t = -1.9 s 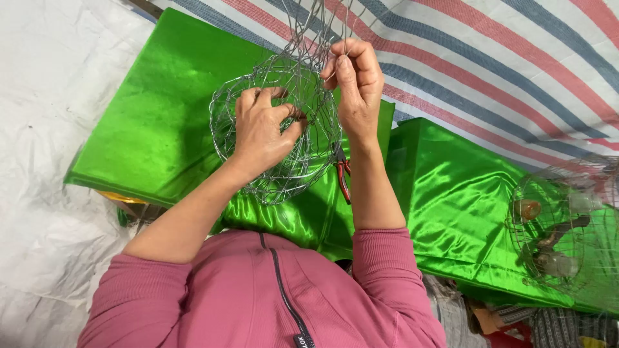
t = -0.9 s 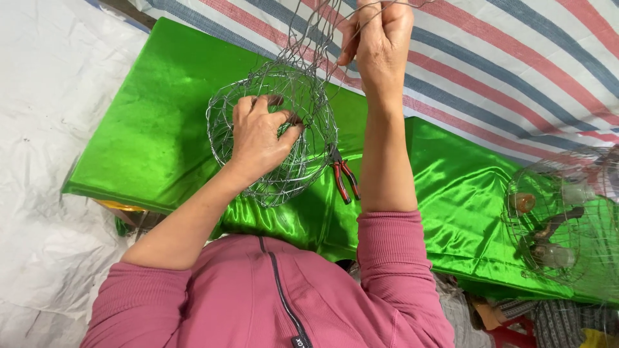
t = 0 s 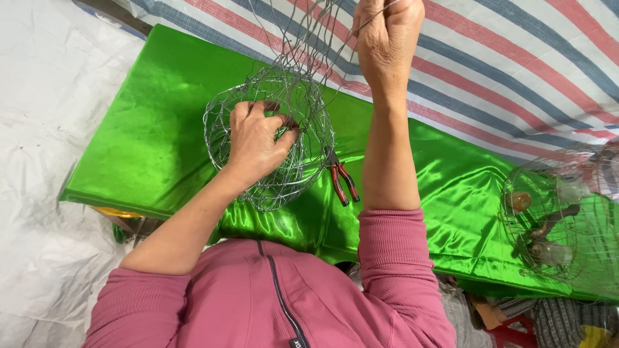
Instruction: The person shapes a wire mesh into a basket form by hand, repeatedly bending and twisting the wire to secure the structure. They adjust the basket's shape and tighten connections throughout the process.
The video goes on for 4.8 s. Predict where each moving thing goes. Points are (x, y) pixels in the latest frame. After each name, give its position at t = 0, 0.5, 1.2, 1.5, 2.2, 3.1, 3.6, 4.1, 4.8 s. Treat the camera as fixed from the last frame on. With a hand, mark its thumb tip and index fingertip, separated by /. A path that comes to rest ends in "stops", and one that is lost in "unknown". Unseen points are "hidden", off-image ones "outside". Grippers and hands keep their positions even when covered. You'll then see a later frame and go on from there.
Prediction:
right hand: outside/(358, 33) outside/(378, 9) outside outside outside/(395, 20) unknown

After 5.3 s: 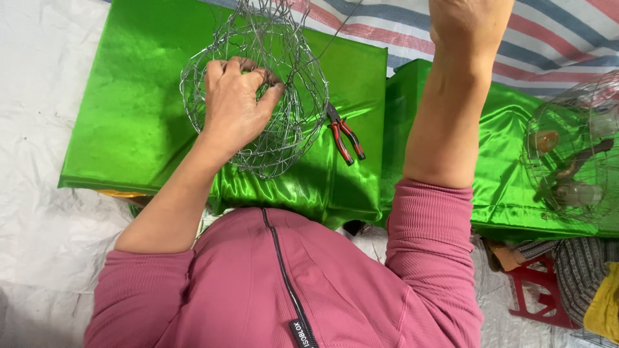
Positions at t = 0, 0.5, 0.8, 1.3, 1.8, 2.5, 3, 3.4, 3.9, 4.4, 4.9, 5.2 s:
left hand: (281, 87)/(268, 86) (274, 94)/(267, 92) (278, 96)/(272, 92) (277, 99)/(271, 94) (278, 95)/(274, 91) (278, 95)/(275, 82) (276, 83)/(272, 85) (280, 88)/(276, 84) (267, 86)/(266, 74) (274, 88)/(269, 79) (273, 88)/(270, 84) (264, 86)/(260, 85)

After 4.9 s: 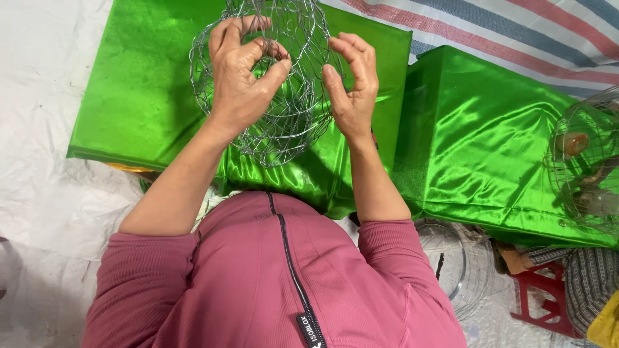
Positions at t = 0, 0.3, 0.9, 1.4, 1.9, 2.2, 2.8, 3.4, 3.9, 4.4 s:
silver wire mesh basket: (265, 75) (261, 74) (260, 74) (263, 74) (264, 74) (261, 74) (261, 74) (268, 73) (266, 70) (262, 58)
left hand: (285, 62)/(282, 58) (275, 59)/(271, 58) (272, 60)/(263, 60) (269, 61)/(275, 59) (278, 59)/(268, 66) (275, 60)/(266, 65) (276, 57)/(279, 42) (235, 61)/(220, 27) (188, 87)/(180, 59) (170, 42)/(189, 26)
right hand: (327, 66)/(332, 42) (307, 78)/(312, 57) (292, 79)/(293, 72) (294, 79)/(295, 71) (309, 71)/(300, 59) (298, 72)/(299, 51) (306, 87)/(287, 50) (328, 68)/(334, 42) (338, 77)/(344, 51) (312, 108)/(345, 70)

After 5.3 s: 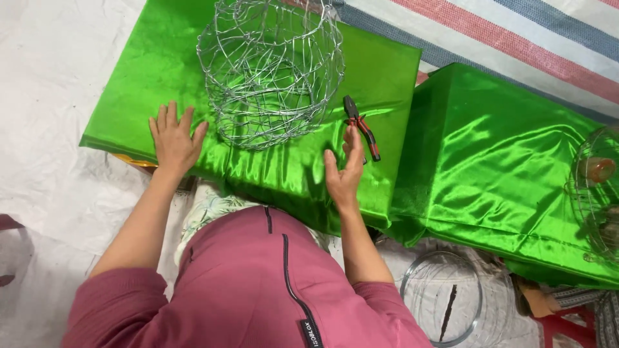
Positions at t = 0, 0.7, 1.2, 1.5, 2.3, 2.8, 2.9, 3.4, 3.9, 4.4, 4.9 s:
left hand: (206, 124)/(190, 109) (206, 121)/(196, 109) (203, 122)/(192, 109) (205, 125)/(194, 110) (206, 129)/(193, 112) (207, 130)/(194, 113) (207, 130)/(194, 114) (196, 122)/(188, 106) (235, 50)/(223, 5) (202, 37)/(204, 24) (187, 13)/(211, 8)
right hand: (328, 152)/(355, 128) (323, 166)/(331, 147) (325, 163)/(327, 151) (327, 161)/(325, 152) (323, 159)/(322, 152) (324, 159)/(322, 152) (324, 159)/(322, 152) (322, 160)/(320, 155) (341, 54)/(347, 36) (342, 53)/(342, 36) (301, 94)/(334, 61)

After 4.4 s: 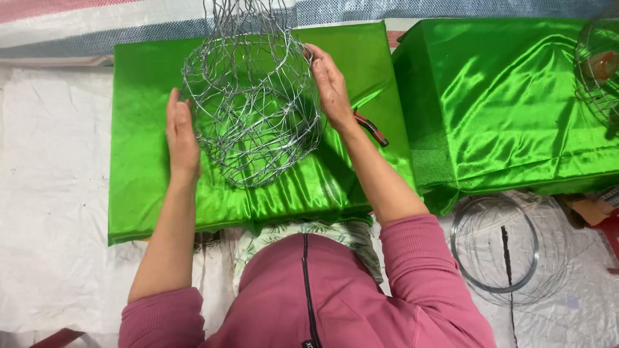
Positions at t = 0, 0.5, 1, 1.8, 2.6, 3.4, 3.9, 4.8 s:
silver wire mesh basket: (252, 101) (244, 106) (243, 111) (263, 111) (278, 104) (270, 109) (269, 111) (261, 96)
left hand: (181, 104)/(175, 89) (158, 88)/(177, 72) (143, 84)/(170, 72) (176, 94)/(170, 78) (214, 149)/(205, 115) (258, 187)/(238, 157) (159, 143)/(157, 129) (247, 186)/(192, 155)
right hand: (315, 62)/(307, 45) (296, 121)/(314, 77) (280, 153)/(310, 99) (322, 131)/(340, 94) (351, 95)/(352, 67) (348, 42)/(328, 32) (350, 125)/(357, 103) (318, 67)/(311, 42)

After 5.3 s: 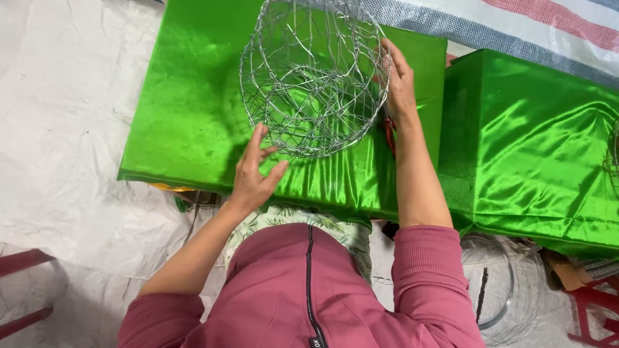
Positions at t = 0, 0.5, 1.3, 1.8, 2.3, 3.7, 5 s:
silver wire mesh basket: (314, 75) (314, 77) (308, 64) (313, 72) stops
left hand: (285, 161)/(258, 124) (238, 92)/(223, 62) (290, 120)/(251, 81) (285, 133)/(261, 89) (307, 103)/(298, 95) (306, 113)/(302, 85) (309, 113)/(298, 80)
right hand: (385, 57)/(383, 39) (383, 111)/(388, 93) (383, 61)/(374, 43) (421, 71)/(421, 58) (326, 107)/(328, 90) (345, 90)/(348, 93) (347, 99)/(349, 71)

